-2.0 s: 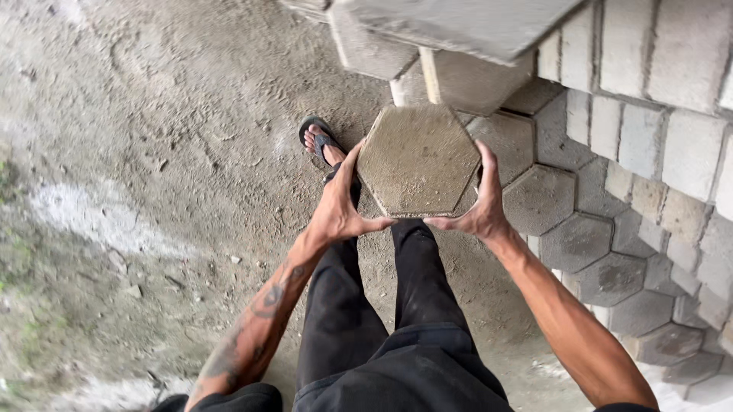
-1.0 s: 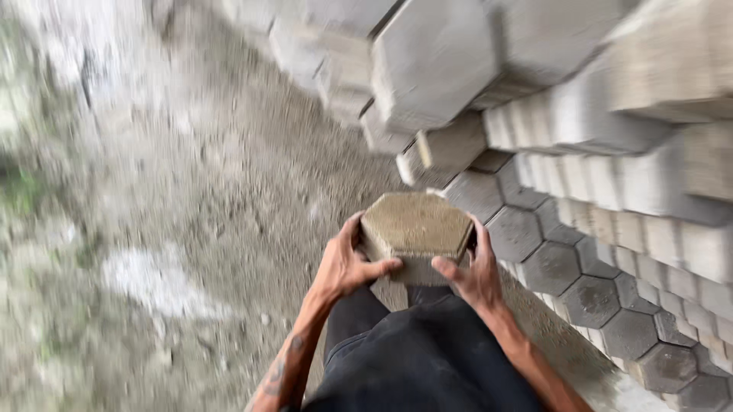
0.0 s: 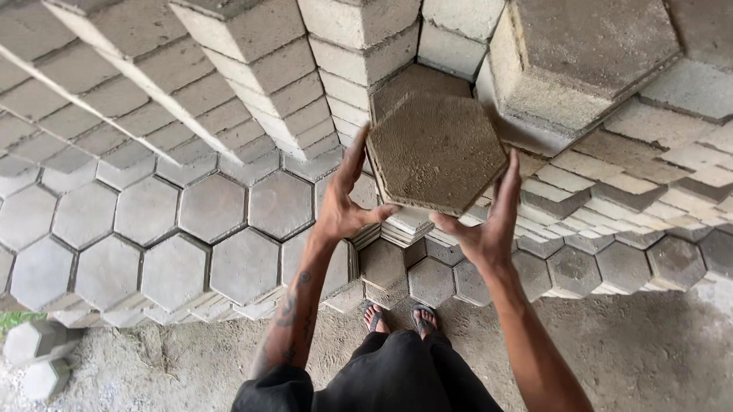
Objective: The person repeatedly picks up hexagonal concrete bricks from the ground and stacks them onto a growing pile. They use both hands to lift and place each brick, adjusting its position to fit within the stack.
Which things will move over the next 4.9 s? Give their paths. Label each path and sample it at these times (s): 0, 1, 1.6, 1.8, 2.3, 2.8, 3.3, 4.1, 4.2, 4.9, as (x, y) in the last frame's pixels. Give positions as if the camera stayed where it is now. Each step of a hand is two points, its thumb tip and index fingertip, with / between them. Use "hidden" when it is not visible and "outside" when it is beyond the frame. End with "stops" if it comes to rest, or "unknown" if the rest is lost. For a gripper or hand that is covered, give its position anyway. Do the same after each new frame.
dark brown hexagonal brick: (436, 152) (432, 92) (431, 88) (430, 90) (438, 127) stops
tan hexagonal brick: (384, 265) (384, 265) (384, 265) (384, 265) (384, 265) (384, 265) (384, 265) (384, 265) (384, 265) (385, 290)
left hand: (402, 215)/(364, 127) (384, 132)/(366, 90) (385, 129)/(367, 86) (383, 130)/(368, 89) (387, 221)/(383, 199) (370, 315)/(374, 307) (382, 319)/(383, 315) (371, 309)/(366, 309) (369, 309)/(367, 310) (392, 327)/(357, 310)
right hand: (431, 218)/(514, 148) (421, 147)/(480, 121) (418, 144)/(478, 123) (421, 145)/(476, 123) (452, 207)/(456, 192) (417, 290)/(419, 283) (393, 264)/(397, 267) (388, 281)/(408, 274) (384, 270)/(389, 260) (400, 306)/(390, 267)

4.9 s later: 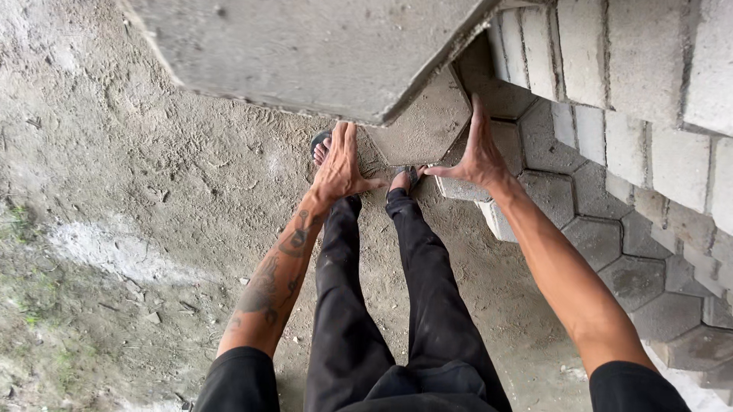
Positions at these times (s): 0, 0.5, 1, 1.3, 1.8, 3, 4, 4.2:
tan hexagonal brick: (419, 121) (407, 142) (331, 219) (308, 258) outside hidden hidden hidden
left hand: (385, 188)/(352, 120) (388, 206)/(345, 139) (307, 255)/(281, 226) (261, 355)/(219, 260) unknown
right hand: (425, 178)/(472, 100) (415, 208)/(459, 126) (325, 249)/(358, 193) (288, 324)/(353, 232) unknown

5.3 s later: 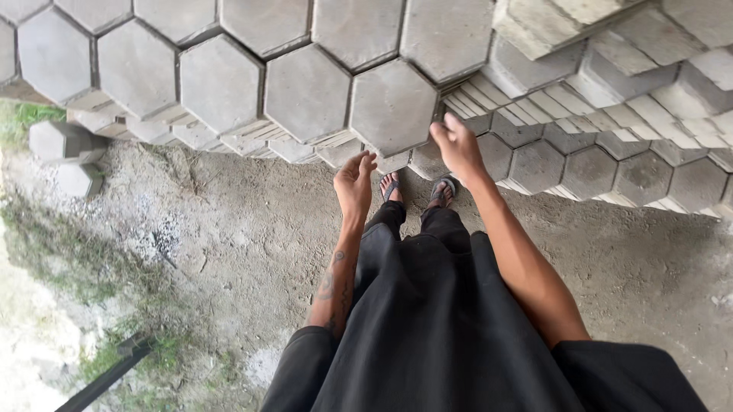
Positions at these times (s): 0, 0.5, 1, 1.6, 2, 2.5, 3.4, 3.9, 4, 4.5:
light grey hexagonal brick: (393, 106) (391, 122) (392, 131) (396, 133) (397, 133) (393, 141) (442, 22) outside outside outside
left hand: (369, 157)/(370, 150) (373, 149)/(352, 142) (387, 163)/(351, 145) (403, 185)/(348, 151) (406, 180)/(354, 149) (388, 188)/(349, 136) (395, 68)/outside (409, 20)/outside (410, 12)/outside outside
right hand: (430, 123)/(444, 115) (407, 144)/(427, 143) (416, 136)/(438, 125) (436, 167)/(436, 100) (433, 165)/(425, 100) (421, 189)/(416, 124) (423, 76)/(492, 52) (439, 35)/(498, 22) (440, 30)/(497, 15) (440, 11)/(495, 1)

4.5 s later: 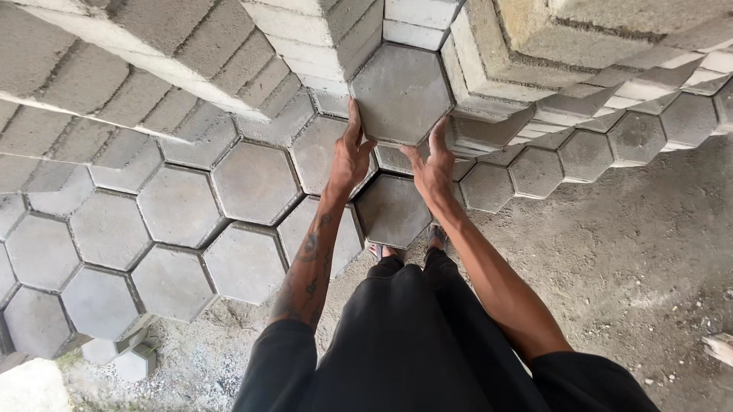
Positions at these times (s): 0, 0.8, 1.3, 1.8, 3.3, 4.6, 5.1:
stained grey hexagonal brick: (392, 211) (392, 211) (392, 211) (392, 211) (385, 300) (455, 328) (444, 174)
left hand: (372, 142)/(352, 99) (381, 143)/(358, 115) (394, 207)/(385, 190) (400, 267)/(375, 261) (427, 319)/(375, 309) (466, 344)/(395, 293) (430, 217)/(375, 157)
right hand: (404, 144)/(445, 115) (411, 150)/(447, 121) (451, 187)/(442, 173) (414, 219)/(432, 202) (443, 301)/(411, 248) (475, 326)/(484, 250) (451, 217)/(495, 131)

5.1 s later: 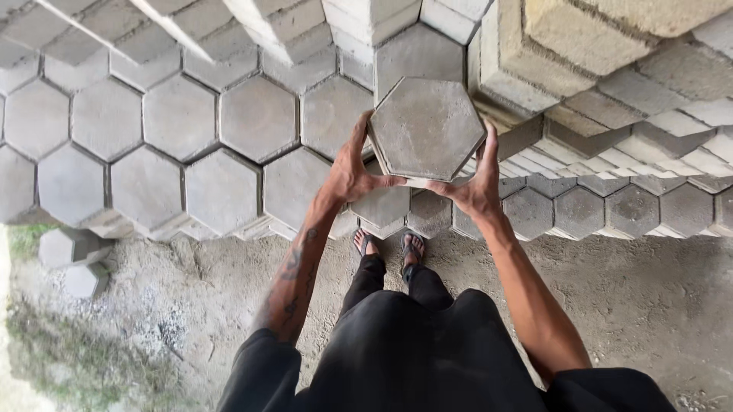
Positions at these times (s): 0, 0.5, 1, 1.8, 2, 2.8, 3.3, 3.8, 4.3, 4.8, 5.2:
stained grey hexagonal brick: (426, 128) (426, 78) (424, 50) (424, 47) (423, 47) (419, 75) stops
grey-brown hexagonal brick: (383, 206) (383, 206) (383, 206) (383, 206) (383, 206) (383, 206) (383, 206) (376, 200) (381, 206) (381, 214) (375, 221)
left hand: (404, 184)/(370, 107) (396, 125)/(370, 75) (393, 98)/(371, 44) (389, 94)/(371, 36) (388, 90)/(372, 37) (390, 123)/(371, 93) (370, 220)/(372, 214) (366, 222)/(343, 218) (386, 246)/(344, 230) (389, 244)/(345, 228) (381, 257)/(338, 234)
right hand: (423, 184)/(490, 115) (416, 134)/(466, 112) (408, 103)/(464, 88) (413, 110)/(459, 96) (409, 112)/(454, 97) (425, 115)/(462, 98) (419, 193)/(421, 185) (387, 205)/(404, 204) (407, 229)/(397, 178) (405, 240)/(393, 189) (400, 248)/(387, 201)

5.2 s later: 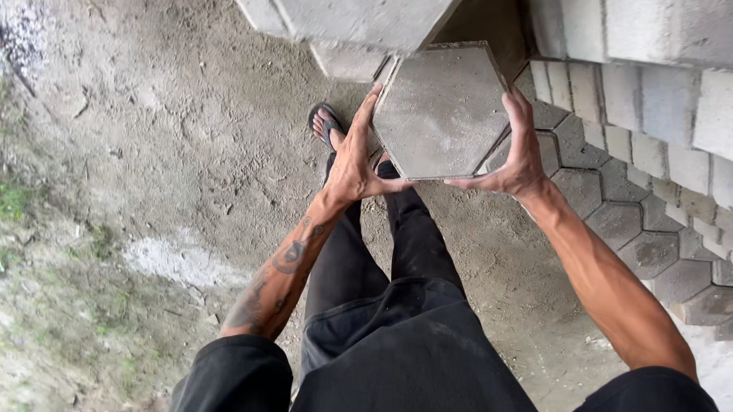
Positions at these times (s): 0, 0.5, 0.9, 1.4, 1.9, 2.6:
grey-brown hexagonal brick: (441, 112) (328, 208) (327, 231) outside hidden hidden
left hand: (417, 184)/(372, 96) (317, 226)/(293, 215) (313, 271)/(279, 230) outside unknown
right hand: (452, 188)/(506, 99) (325, 212)/(342, 172) (333, 262)/(369, 184) outside unknown

